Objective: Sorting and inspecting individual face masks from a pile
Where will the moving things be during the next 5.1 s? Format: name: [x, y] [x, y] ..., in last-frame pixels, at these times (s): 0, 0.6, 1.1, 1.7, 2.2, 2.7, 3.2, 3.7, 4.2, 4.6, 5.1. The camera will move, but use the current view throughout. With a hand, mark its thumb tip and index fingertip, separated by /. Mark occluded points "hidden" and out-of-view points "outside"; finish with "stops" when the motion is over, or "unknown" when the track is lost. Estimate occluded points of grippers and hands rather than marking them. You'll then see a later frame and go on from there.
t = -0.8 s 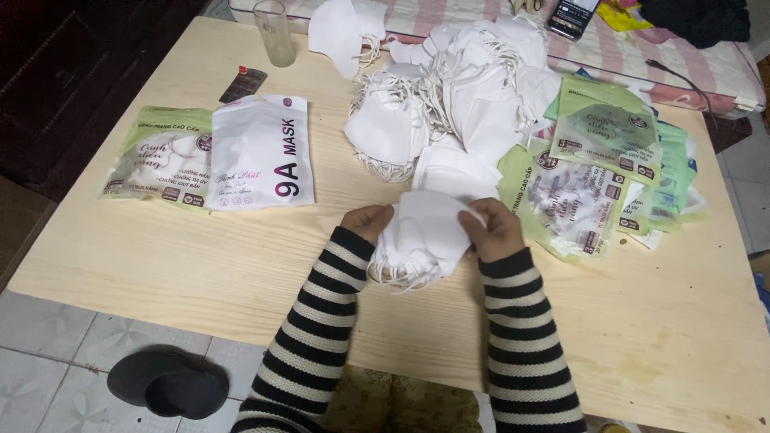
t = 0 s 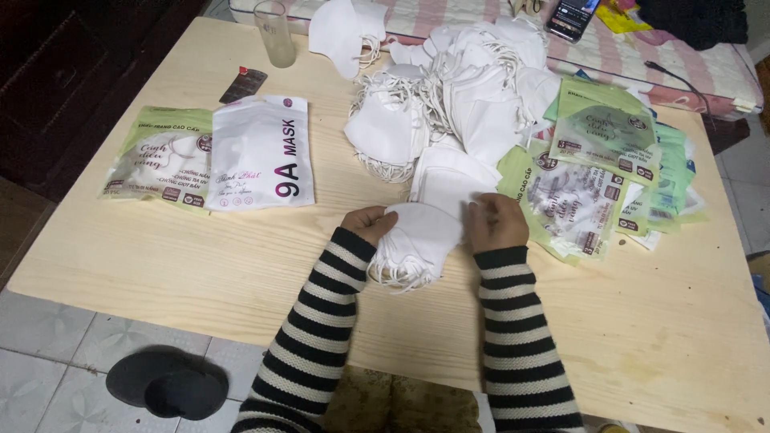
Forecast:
white face mask: [455, 180] [456, 183] [495, 181] [420, 223] hidden hidden hidden hidden hidden hidden hidden
white face mask: hidden hidden hidden [456, 176] [456, 176] [455, 181] [480, 199] [420, 225] hidden hidden hidden
white face mask: hidden hidden hidden hidden hidden hidden hidden [456, 178] [456, 178] [455, 182] [479, 193]
left hand: [393, 214]/[396, 215] [390, 218]/[394, 217] [397, 211]/[396, 206] [386, 206]/[390, 199] [388, 204]/[394, 197] [389, 209]/[394, 205] stops
right hand: [473, 202]/[478, 199] [472, 213]/[490, 193] [529, 197]/[536, 199] [458, 209]/[463, 207] [466, 200]/[471, 202] [471, 207]/[488, 192] [519, 192]/[524, 194] [452, 215]/[457, 215] [467, 205]/[486, 186] [470, 207]/[485, 195] [525, 188]/[531, 188]

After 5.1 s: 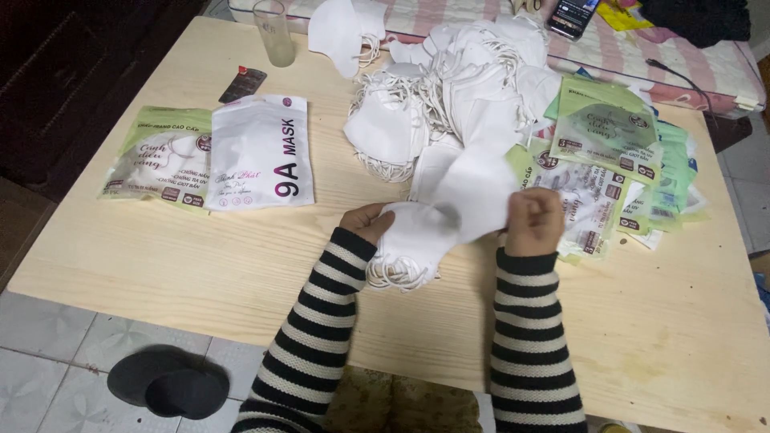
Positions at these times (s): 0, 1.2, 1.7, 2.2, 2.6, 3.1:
stack of white face masks: [411, 243] [415, 239] [412, 241] [415, 239] [358, 189] [358, 185]
white face mask: hidden [454, 179] [485, 192] [420, 226] hidden hidden
left hand: [393, 211]/[397, 204] [395, 211]/[396, 205] [396, 211]/[396, 206] [396, 213]/[394, 210] [334, 183]/[338, 170] [331, 183]/[339, 167]
right hand: [525, 187]/[531, 187] [469, 203]/[479, 199] [521, 189]/[526, 192] [446, 214]/[451, 213] [422, 222]/[438, 210] [393, 238]/[387, 209]

